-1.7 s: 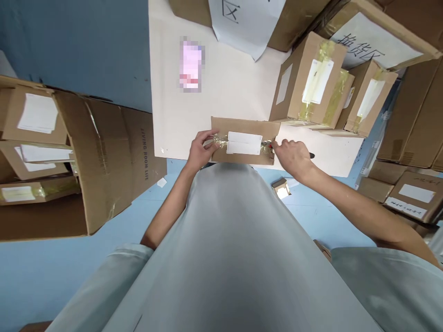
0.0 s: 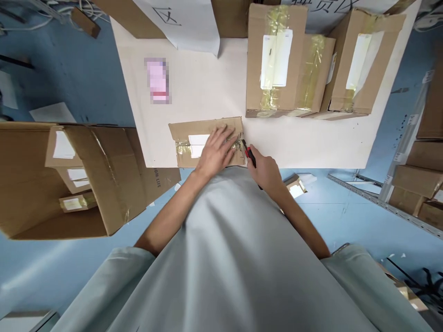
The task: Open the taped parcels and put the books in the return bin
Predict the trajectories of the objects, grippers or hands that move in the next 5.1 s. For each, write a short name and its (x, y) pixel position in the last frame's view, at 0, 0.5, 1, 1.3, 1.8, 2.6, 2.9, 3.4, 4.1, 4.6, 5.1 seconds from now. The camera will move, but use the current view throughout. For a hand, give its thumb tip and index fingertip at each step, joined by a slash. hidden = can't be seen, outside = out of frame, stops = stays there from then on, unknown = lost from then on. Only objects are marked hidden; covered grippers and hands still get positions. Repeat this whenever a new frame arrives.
small taped cardboard parcel with white label: (208, 143) (206, 143) (210, 145) (210, 145) (211, 145) (213, 146) (211, 146) (213, 145) (203, 134) (207, 139) (205, 135)
red and black utility knife: (252, 159) (241, 150) (246, 161) (253, 162) (261, 150) (266, 151) (285, 150) (280, 149) (273, 149) stops
left hand: (233, 149)/(237, 137) (236, 150)/(240, 136) (237, 150)/(242, 143) (231, 151)/(232, 139) (228, 151)/(230, 140) (225, 153)/(230, 148) (207, 160)/(211, 147) (204, 163)/(208, 145) (189, 151)/(199, 149) (192, 173)/(200, 169) (198, 164)/(204, 157)
right hand: (250, 159)/(251, 146) (242, 152)/(241, 145) (242, 167)/(239, 164) (250, 165)/(251, 157) (250, 152)/(246, 149) (246, 154)/(244, 153) (269, 155)/(269, 146) unknown

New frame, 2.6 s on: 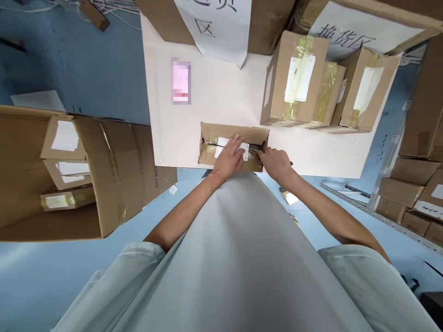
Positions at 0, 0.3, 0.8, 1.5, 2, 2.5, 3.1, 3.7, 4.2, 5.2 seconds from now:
small taped cardboard parcel with white label: (233, 148) (233, 147) (233, 147) (226, 136) (228, 141) (229, 137) (229, 146) (226, 143) (226, 133) (228, 139)
red and black utility knife: (274, 157) (292, 157) (287, 156) (280, 154) stops
left hand: (245, 155)/(248, 151) (228, 161)/(232, 148) (223, 164)/(228, 146) (212, 151)/(220, 150) (210, 172)/(218, 169) (220, 163)/(225, 157) (219, 156)/(220, 155) (199, 160)/(192, 144) (202, 159)/(199, 145) (203, 112)/(209, 107)
right hand: (267, 157)/(262, 156) (288, 160)/(286, 151) unknown

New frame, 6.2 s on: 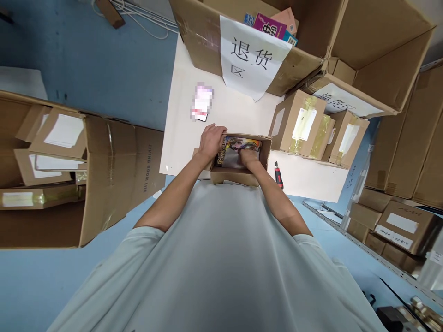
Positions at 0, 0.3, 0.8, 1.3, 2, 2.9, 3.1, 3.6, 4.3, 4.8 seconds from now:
small taped cardboard parcel with white label: (239, 160) (239, 160) (242, 157) (243, 151) (238, 153) (237, 153) (240, 145) (238, 148) (248, 132) (262, 135)
book with colorful fantasy cover: (238, 152) (239, 152) (240, 151) (241, 150) hidden hidden hidden hidden (258, 125) (290, 142)
translucent white foam sheet: (232, 160) (233, 161) (235, 159) (244, 159) hidden hidden hidden hidden (254, 136) (272, 145)
left hand: (224, 135)/(229, 132) (223, 135)/(228, 132) (224, 135)/(228, 134) (227, 176)/(218, 149) (218, 147)/(213, 138) (219, 141)/(216, 137) (222, 130)/(218, 126) (220, 137)/(218, 134) (218, 154)/(206, 141) (222, 166)/(202, 148)
right hand: (239, 162)/(239, 155) (238, 159)/(239, 157) (242, 156)/(244, 156) (262, 178)/(276, 156) (259, 158)/(259, 159) (259, 150)/(259, 154) (264, 142)/(262, 147) (259, 149)/(257, 153) (264, 166)/(272, 161) unknown

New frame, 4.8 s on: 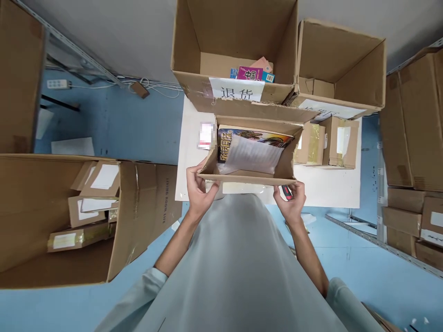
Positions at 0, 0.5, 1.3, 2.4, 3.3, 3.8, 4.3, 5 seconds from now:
small taped cardboard parcel with white label: (251, 149) (258, 192) (251, 205) (248, 151) (236, 142) (247, 140) (243, 150) (243, 150)
book with colorful fantasy cover: (252, 148) (250, 162) (237, 200) (237, 200) (237, 200) (237, 200) (240, 181) (239, 189)
translucent white foam sheet: (252, 155) (249, 164) (240, 194) (240, 194) (240, 194) (240, 194) (240, 187) (237, 191)
left hand: (220, 181)/(204, 169) (219, 178)/(208, 171) (220, 180)/(211, 171) (225, 148)/(217, 132) (219, 144)/(218, 126) (228, 147)/(225, 131) (223, 184)/(221, 179) (225, 180)/(221, 187)

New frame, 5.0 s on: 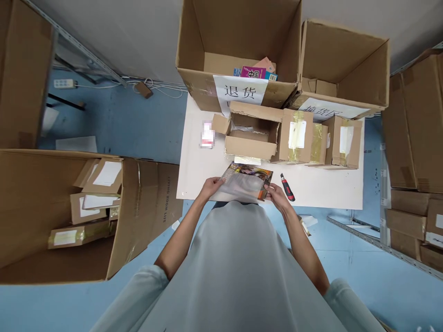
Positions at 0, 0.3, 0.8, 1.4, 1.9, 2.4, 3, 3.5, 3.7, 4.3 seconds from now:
book with colorful fantasy cover: (243, 183) (266, 191) (376, 186) (430, 165) (371, 131) (260, 116) (262, 119) (253, 135) (255, 132) (273, 121)
translucent white foam sheet: (239, 187) (250, 191) (249, 169) (252, 145) hidden hidden hidden hidden hidden hidden
left hand: (227, 178)/(223, 185) (229, 176)/(225, 171) (229, 163)/(224, 157) (242, 134)/(234, 136) (243, 117)/(247, 120) (253, 125)/(248, 112) (274, 134)/(263, 121) (234, 137)/(238, 132) (232, 140)/(239, 130) (269, 162)/(267, 139)
right hand: (263, 183)/(263, 187) (277, 206)/(279, 196) (329, 192)/(332, 189) (353, 188)/(362, 160) (328, 176)/(336, 161) (288, 164)/(304, 147) (250, 159)/(264, 132) (276, 153)/(270, 144) (278, 152)/(271, 143) (267, 137)/(268, 128)

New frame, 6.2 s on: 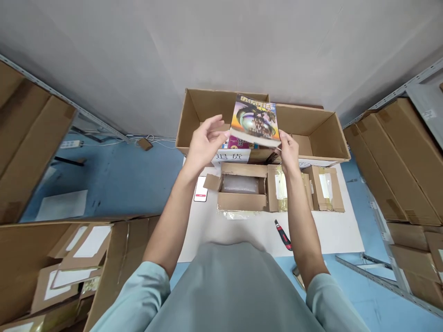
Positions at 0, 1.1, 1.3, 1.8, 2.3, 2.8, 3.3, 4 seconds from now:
small taped cardboard parcel with white label: (242, 188) (239, 193) (238, 202) (234, 250) (247, 269) outside outside hidden
translucent white foam sheet: (241, 184) (244, 190) (242, 201) (236, 245) (254, 266) outside outside hidden
left hand: (229, 136)/(221, 121) (223, 191)/(216, 182) (219, 199)/(216, 190) (210, 245)/(211, 236) unknown

